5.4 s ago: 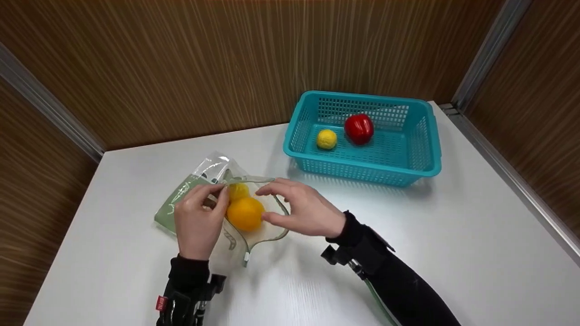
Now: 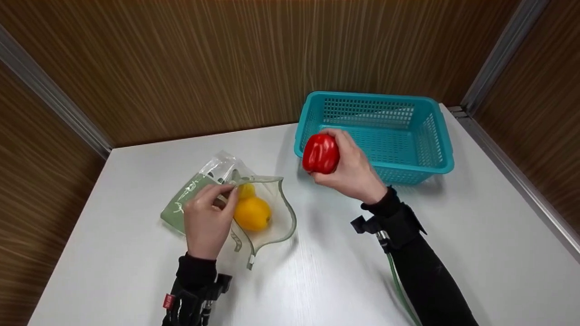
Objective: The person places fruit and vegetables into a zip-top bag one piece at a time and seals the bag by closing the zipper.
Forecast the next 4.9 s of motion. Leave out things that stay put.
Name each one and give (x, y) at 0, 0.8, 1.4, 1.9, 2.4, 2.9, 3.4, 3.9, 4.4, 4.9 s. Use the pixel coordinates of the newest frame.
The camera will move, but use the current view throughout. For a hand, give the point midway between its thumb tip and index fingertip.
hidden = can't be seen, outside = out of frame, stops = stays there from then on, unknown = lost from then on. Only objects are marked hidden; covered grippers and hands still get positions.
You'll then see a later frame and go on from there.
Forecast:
clear zip-top bag with green print: (228, 206) (228, 203) (225, 203) (219, 205) (221, 198) stops
red bell pepper: (321, 154) (291, 193) (272, 213) (269, 206) (257, 210) (253, 214) (252, 216) stops
left hand: (242, 187) (243, 186) (246, 187) (248, 187) (250, 188) (255, 191) (255, 191) (251, 191) (244, 187) (241, 187)
right hand: (321, 154) (290, 193) (269, 209) (268, 205) (257, 207) (256, 208) (255, 209) (250, 208) (257, 214) (275, 198)

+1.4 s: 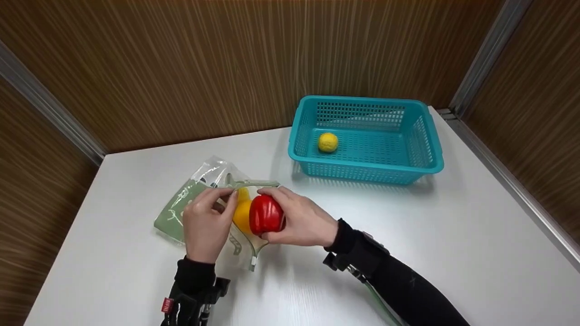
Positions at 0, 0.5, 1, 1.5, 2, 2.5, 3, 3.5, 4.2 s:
clear zip-top bag with green print: (220, 206) (214, 208) (216, 201) (212, 199) (212, 199) (212, 199) (213, 199) (215, 201) (214, 204)
red bell pepper: (266, 215) (264, 208) (252, 213) (248, 216) (248, 219) stops
right hand: (264, 211) (263, 207) (252, 210) (251, 210) (250, 212) (245, 211) (252, 217) (270, 200) (315, 146)

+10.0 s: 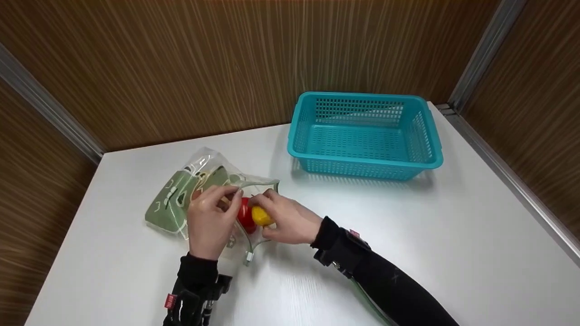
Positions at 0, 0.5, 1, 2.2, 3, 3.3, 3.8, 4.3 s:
clear zip-top bag with green print: (212, 197) (212, 196) (214, 195) (214, 196) (217, 197) (216, 197) (234, 198) (247, 184)
red bell pepper: (246, 214) (246, 214) (246, 214) (246, 214) (246, 214) (246, 214) (226, 211) (245, 222)
yellow lemon: (262, 215) (256, 215) (256, 221) (257, 222) (257, 222) (257, 222) (261, 232) (258, 213)
orange: hidden (203, 194) (203, 194) hidden hidden hidden (224, 193) (241, 187)
left hand: (246, 189) (257, 194) (258, 193) (235, 187) (242, 189) (250, 192) (266, 211) (248, 211)
right hand: (262, 215) (256, 213) (257, 219) (264, 208) (273, 190) (277, 186) (295, 168) (311, 156)

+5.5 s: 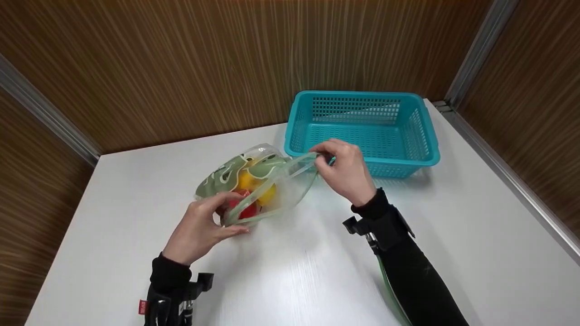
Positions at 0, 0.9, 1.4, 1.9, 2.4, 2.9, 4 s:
clear zip-top bag with green print: (256, 183) (252, 182) (255, 185) (264, 190) (273, 200) (271, 202) (282, 216)
red bell pepper: (242, 205) (235, 207) (229, 204) (240, 222) (249, 233) (248, 233) (257, 238)
yellow lemon: (265, 192) (259, 191) (258, 194) (270, 210) (274, 224) (273, 225) (285, 231)
orange: (249, 182) (247, 181) (262, 196) (277, 209) (279, 208) (278, 208) hidden
yellow lemon: (251, 164) (255, 160) (277, 181) (295, 194) (296, 190) (296, 191) (296, 196)
left hand: (250, 211) (218, 186) (196, 179) (198, 175) (225, 178) (224, 178) (252, 189)
right hand: (322, 153) (306, 165) (316, 154) (331, 143) (323, 154) (301, 171) (279, 186)

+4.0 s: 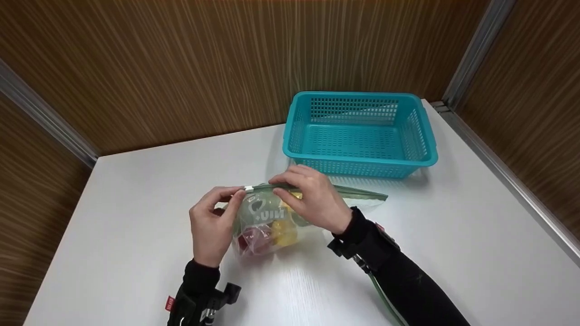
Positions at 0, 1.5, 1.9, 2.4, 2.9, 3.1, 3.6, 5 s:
clear zip-top bag with green print: (280, 217) (281, 220) (280, 217) (275, 211) (269, 206) (265, 204) (260, 202) hidden
red bell pepper: (256, 240) (259, 243) (255, 239) (253, 237) (249, 233) (247, 232) (244, 230) hidden
yellow lemon: (284, 233) (288, 239) (287, 235) (284, 231) (280, 226) (277, 225) (274, 223) hidden
orange: hidden hidden hidden (284, 206) (276, 205) (274, 203) (272, 205) hidden
yellow lemon: (295, 197) hidden (293, 196) (296, 188) (291, 188) (291, 187) (289, 186) hidden
left hand: (250, 190) (255, 194) (242, 188) (227, 183) (215, 180) (211, 179) (201, 179) unknown
right hand: (277, 187) (270, 193) (275, 186) (283, 177) (291, 168) (294, 165) (304, 160) unknown

